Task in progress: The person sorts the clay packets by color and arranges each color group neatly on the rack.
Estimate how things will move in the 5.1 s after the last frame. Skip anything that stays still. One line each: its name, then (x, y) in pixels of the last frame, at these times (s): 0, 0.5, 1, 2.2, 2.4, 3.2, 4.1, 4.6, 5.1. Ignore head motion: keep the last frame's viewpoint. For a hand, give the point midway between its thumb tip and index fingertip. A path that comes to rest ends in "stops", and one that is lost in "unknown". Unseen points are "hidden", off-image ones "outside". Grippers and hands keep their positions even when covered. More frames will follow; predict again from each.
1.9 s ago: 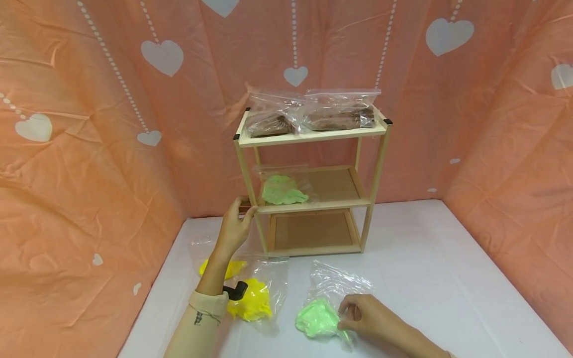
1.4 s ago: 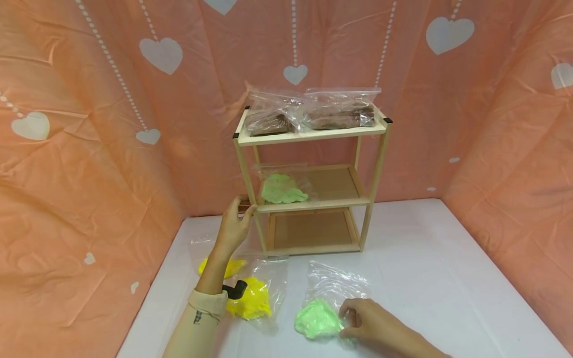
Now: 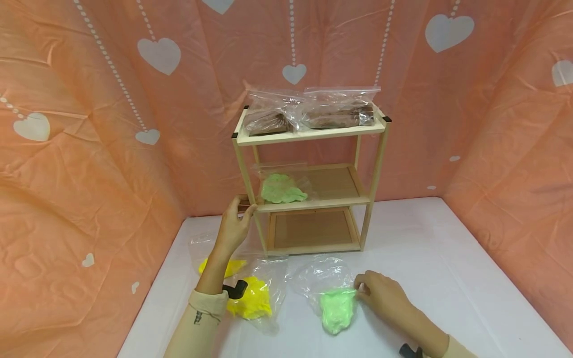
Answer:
bag of green clay: (336, 307) (338, 308) (341, 310) (341, 286) (342, 278) (349, 237) (341, 187) (337, 179) (336, 180)
right hand: (351, 296) (348, 297) (349, 301) (353, 279) (356, 273) (367, 237) (358, 190) (353, 182) (350, 184)

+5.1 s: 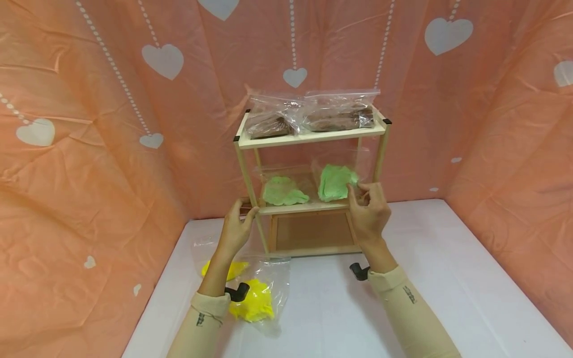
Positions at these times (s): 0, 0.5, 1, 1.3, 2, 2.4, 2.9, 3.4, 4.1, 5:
left hand: (254, 205) (254, 204) (254, 204) (254, 204) (254, 204) (254, 204) (253, 208) (243, 236) (234, 278) (232, 310)
right hand: (351, 186) (348, 190) (346, 191) (347, 192) (367, 192) (377, 182) (370, 185) stops

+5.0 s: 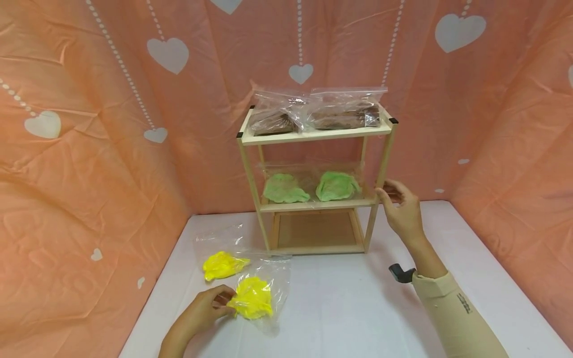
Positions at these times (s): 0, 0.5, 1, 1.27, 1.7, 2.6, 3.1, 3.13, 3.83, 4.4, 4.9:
bag of yellow clay: (253, 296) (256, 299) (264, 296) (274, 292) (295, 270) (323, 246) (329, 234) (329, 234) (335, 228) (337, 231) (338, 232)
left hand: (233, 306) (233, 306) (241, 298) (251, 293) (271, 274) (301, 251) (308, 240) (309, 240) (318, 233) (320, 237) (321, 238)

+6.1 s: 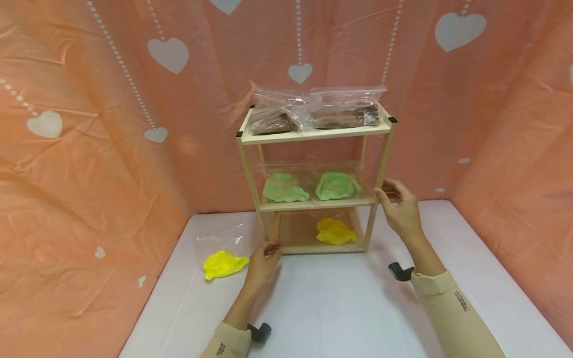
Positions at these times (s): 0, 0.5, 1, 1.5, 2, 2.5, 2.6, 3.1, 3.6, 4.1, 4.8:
bag of yellow clay: (224, 264) (224, 264) (224, 264) (224, 264) (225, 263) (226, 267) (227, 268) (224, 259) (223, 271) (221, 269) (239, 286)
left hand: (278, 247) (241, 250) (217, 256) (207, 267) (207, 271) (207, 275) (207, 275) (203, 268) (203, 278) (201, 275) (220, 285)

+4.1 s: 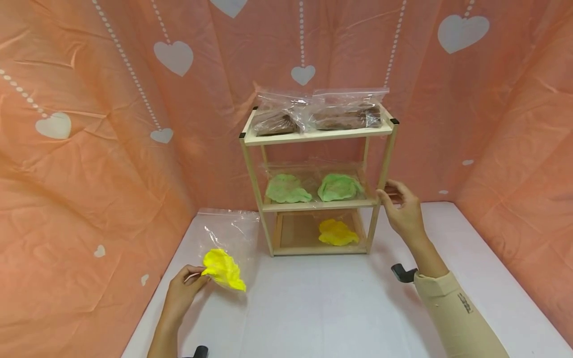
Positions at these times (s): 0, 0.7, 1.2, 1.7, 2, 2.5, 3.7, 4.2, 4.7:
bag of yellow clay: (224, 268) (241, 286) (266, 289) (284, 280) (292, 264) (297, 245) (295, 230) (301, 231) (302, 231)
left hand: (204, 275) (222, 285) (246, 282) (264, 273) (272, 260) (278, 248) (281, 239) (286, 239) (288, 237)

